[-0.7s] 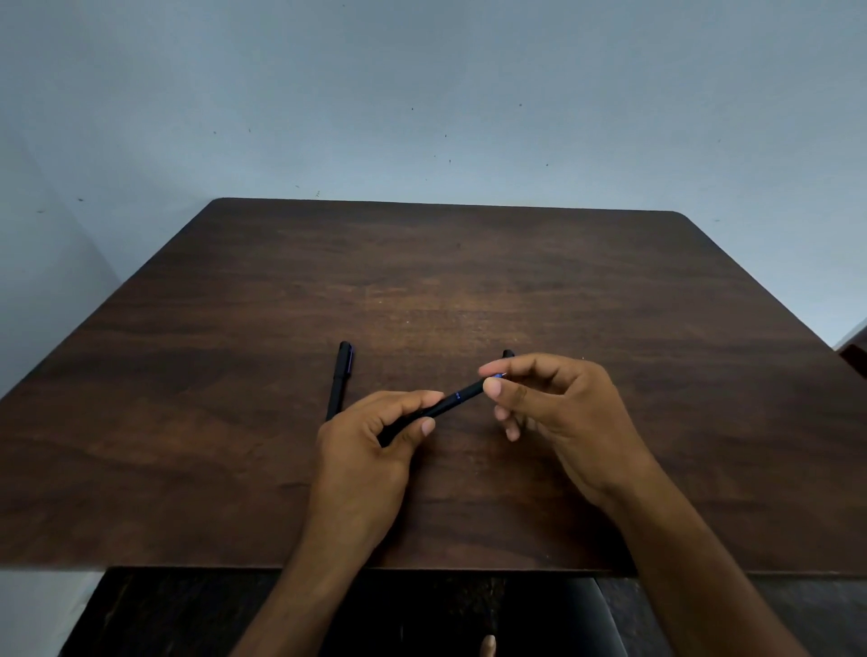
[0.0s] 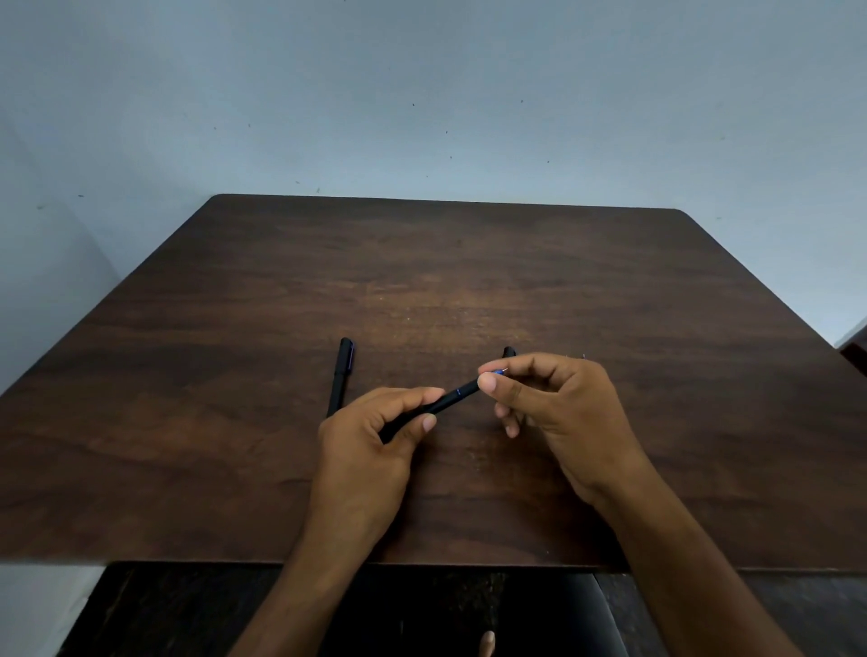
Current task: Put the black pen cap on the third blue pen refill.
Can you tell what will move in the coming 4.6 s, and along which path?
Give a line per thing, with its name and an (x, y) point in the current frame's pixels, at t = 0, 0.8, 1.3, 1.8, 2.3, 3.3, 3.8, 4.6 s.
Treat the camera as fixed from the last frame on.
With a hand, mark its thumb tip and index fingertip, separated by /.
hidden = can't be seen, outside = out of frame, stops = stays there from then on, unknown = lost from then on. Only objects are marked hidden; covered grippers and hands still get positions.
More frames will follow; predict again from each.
black pen cap: (508, 363) (508, 363) (507, 368) (507, 371) (515, 361) (515, 355) (500, 368) (463, 389)
left hand: (430, 418)/(442, 388) (427, 421)/(436, 391) (416, 412)/(430, 383) (421, 409)/(434, 385) (423, 412)/(435, 385) (425, 416)/(439, 386) (429, 420)/(438, 390) (424, 419)/(428, 401)
right hand: (485, 378)/(482, 371) (492, 378)/(486, 373) (496, 386)/(493, 366) (485, 351)/(515, 357) (511, 360)/(513, 350) (516, 353)/(525, 339) (510, 365)/(509, 356) (487, 374)/(479, 374)

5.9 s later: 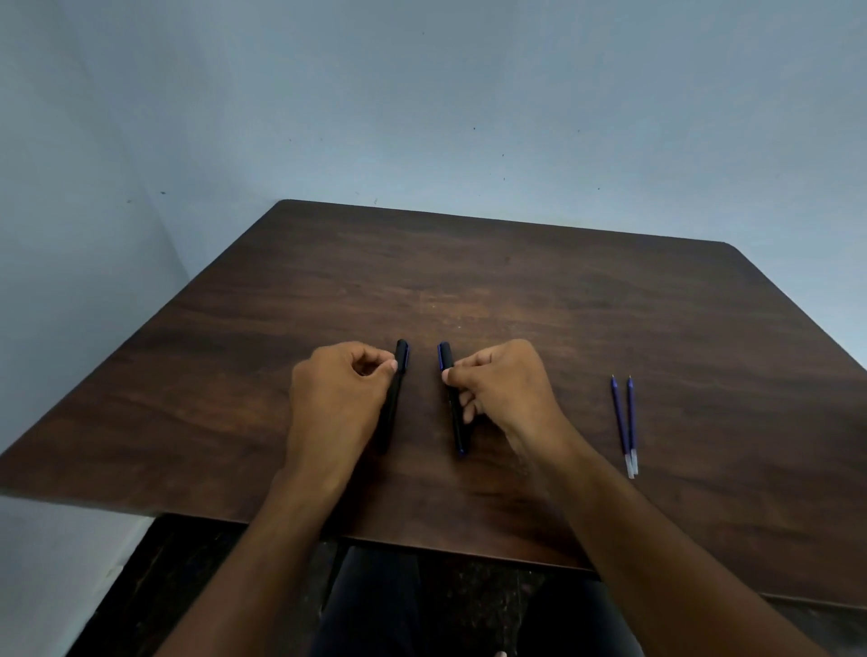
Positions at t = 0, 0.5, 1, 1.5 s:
black pen with blue tip: (455, 405) (435, 406) stops
black pen cap: (447, 360) (431, 362) stops
capped black pen: (394, 389) (398, 389) (412, 394) (414, 395)
left hand: (390, 353)/(391, 354) (406, 362)/(394, 377) (415, 364)/(405, 381) (418, 361)/(406, 376)
right hand: (444, 373)/(448, 381) (426, 367)/(435, 370) (414, 369)/(433, 367) (433, 371)/(432, 382)

